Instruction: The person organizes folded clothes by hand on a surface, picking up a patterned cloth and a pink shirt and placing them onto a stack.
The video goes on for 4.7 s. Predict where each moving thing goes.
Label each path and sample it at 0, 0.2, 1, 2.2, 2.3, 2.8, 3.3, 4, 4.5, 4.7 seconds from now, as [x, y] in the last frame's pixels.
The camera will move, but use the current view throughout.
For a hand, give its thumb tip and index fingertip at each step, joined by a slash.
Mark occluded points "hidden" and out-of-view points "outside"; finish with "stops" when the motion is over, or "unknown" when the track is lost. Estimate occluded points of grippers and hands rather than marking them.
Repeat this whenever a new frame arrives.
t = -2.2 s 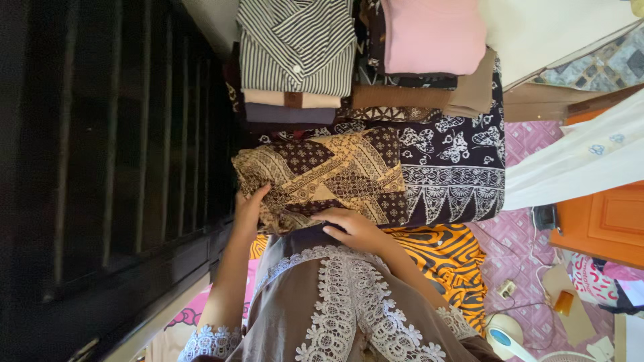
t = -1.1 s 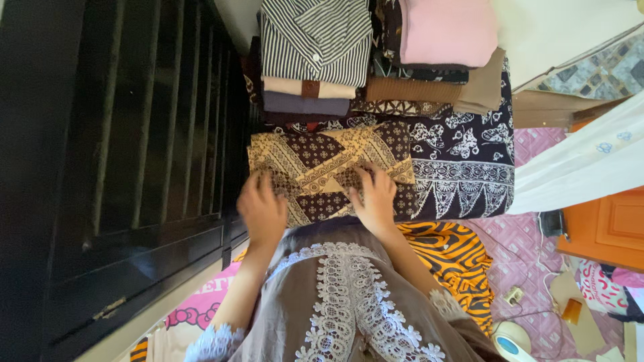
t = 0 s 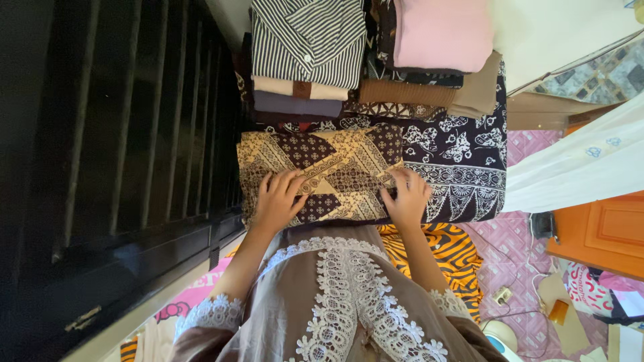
left hand: [304, 195]/[299, 176] [300, 182]/[298, 173] [251, 194]/[249, 185] [309, 172]/[297, 144] [292, 166]/[274, 141] [280, 159]/[264, 137] [281, 159]/[265, 136] [288, 162]/[272, 137] [271, 159]/[255, 137] [269, 160]/[253, 137]
right hand: [383, 189]/[391, 173] [385, 179]/[392, 174] [401, 182]/[407, 174] [337, 167]/[343, 139] [352, 160]/[366, 133] [395, 134]/[399, 134] [400, 123]/[401, 120] [364, 154]/[382, 130] [340, 146]/[357, 129] [275, 184]/[269, 156]

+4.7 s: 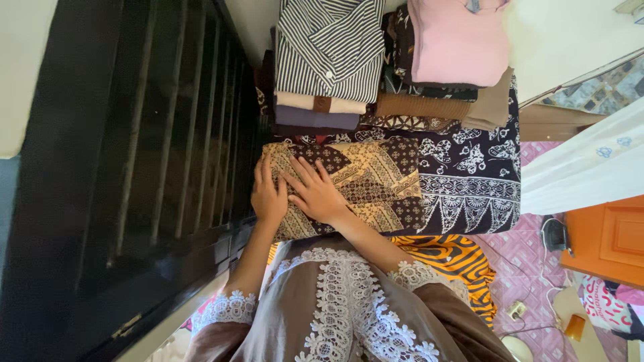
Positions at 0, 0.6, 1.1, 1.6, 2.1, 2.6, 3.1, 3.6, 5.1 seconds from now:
left hand: [282, 174]/[268, 152] [314, 155]/[306, 141] [351, 176]/[340, 151] [278, 170]/[267, 152] [273, 170]/[265, 154] [294, 177]/[281, 158] [344, 216]/[347, 189] [286, 202]/[273, 180] [308, 163]/[294, 142]
right hand: [289, 197]/[283, 171] [390, 162]/[406, 143] [391, 163]/[407, 144] [391, 160]/[413, 143] [325, 200]/[323, 175] [400, 189]/[415, 170] [405, 189]/[418, 171] [363, 180]/[378, 164] [381, 167]/[403, 146]

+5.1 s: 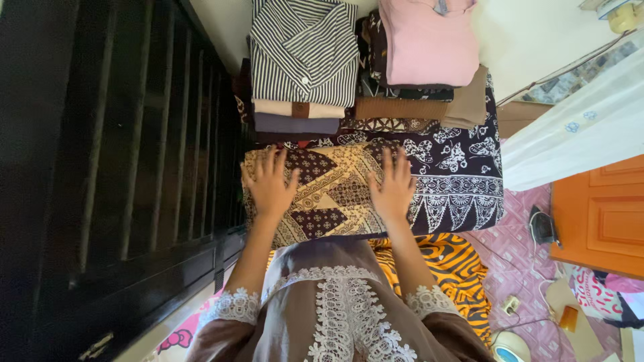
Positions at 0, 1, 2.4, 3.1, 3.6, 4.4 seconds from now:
brown and gold batik cloth: [326, 192] [338, 187] [408, 184] [419, 181] stops
left hand: [297, 169]/[281, 149] [286, 171]/[253, 158] [373, 162]/[392, 161] [348, 182]/[337, 168] [365, 180]/[331, 172] [413, 173]/[411, 147]
right hand: [369, 170]/[389, 148] [385, 180]/[394, 170] [455, 163]/[432, 157] [479, 182]/[479, 163] [475, 169]/[474, 167] [415, 174]/[413, 150]

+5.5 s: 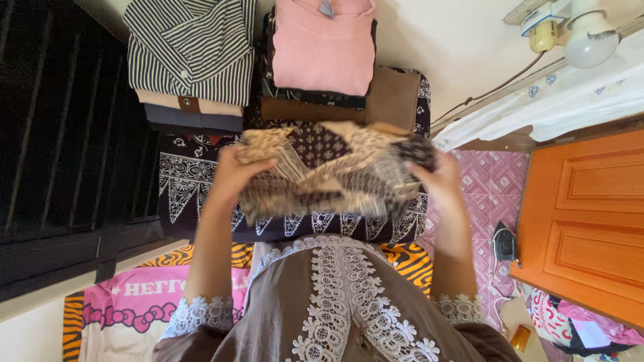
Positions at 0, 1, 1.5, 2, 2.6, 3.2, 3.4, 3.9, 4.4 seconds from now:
brown and gold batik cloth: [334, 171] [328, 192] stops
left hand: [271, 164]/[267, 149] [321, 200]/[329, 175] [299, 192]/[294, 166] [327, 185]/[330, 161] [282, 178]/[261, 153] [281, 177]/[258, 151] [281, 177]/[258, 152] [290, 177]/[262, 153] [333, 212]/[331, 181]
right hand: [407, 168]/[412, 154] [326, 198]/[321, 170] [385, 183]/[400, 163] [329, 181]/[323, 156] [389, 179]/[400, 160] [293, 221]/[277, 203] [308, 224]/[296, 201] [388, 207]/[393, 185] [325, 193]/[325, 168]

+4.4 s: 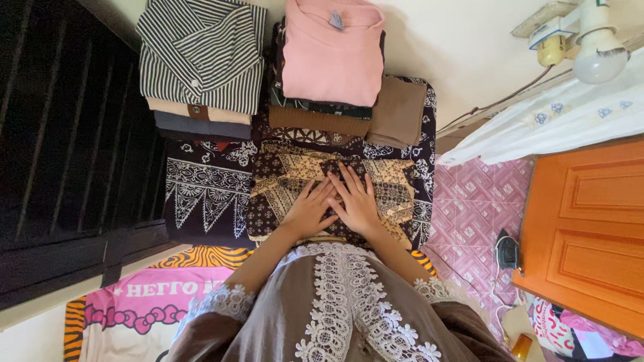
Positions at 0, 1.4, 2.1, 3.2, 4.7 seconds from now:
left hand: [337, 217]/[335, 186] [279, 187]/[269, 165] [274, 187]/[265, 166] [296, 236]/[304, 210] [266, 185]/[265, 164]
right hand: [329, 198]/[329, 173] [395, 186]/[408, 168] [313, 228]/[310, 198] [346, 222]/[355, 197] [368, 183]/[394, 171]

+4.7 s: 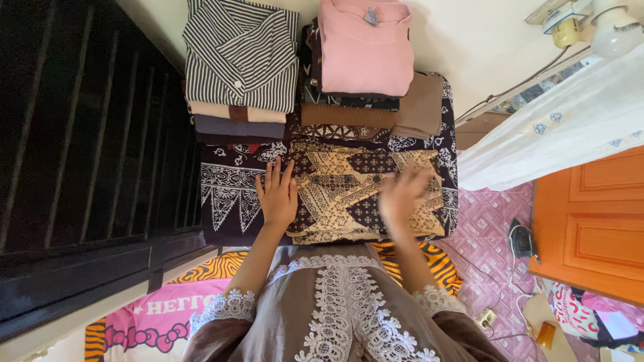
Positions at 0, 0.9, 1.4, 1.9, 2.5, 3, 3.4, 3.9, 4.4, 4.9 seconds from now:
left hand: [293, 181]/[291, 162] [310, 183]/[299, 160] [361, 221]/[362, 192] [285, 212]/[275, 198] [351, 181]/[340, 155] [315, 174]/[298, 158] [359, 188]/[355, 165] [305, 188]/[294, 166] [303, 193]/[294, 171] [306, 194]/[296, 172]
right hand: [391, 174]/[416, 161] [419, 208]/[427, 193] [361, 201]/[356, 177] [406, 186]/[418, 167] [359, 179]/[364, 154] [415, 171]/[428, 154] [357, 184]/[356, 160] [427, 176]/[435, 160] [323, 236]/[315, 211] [412, 210]/[419, 191]

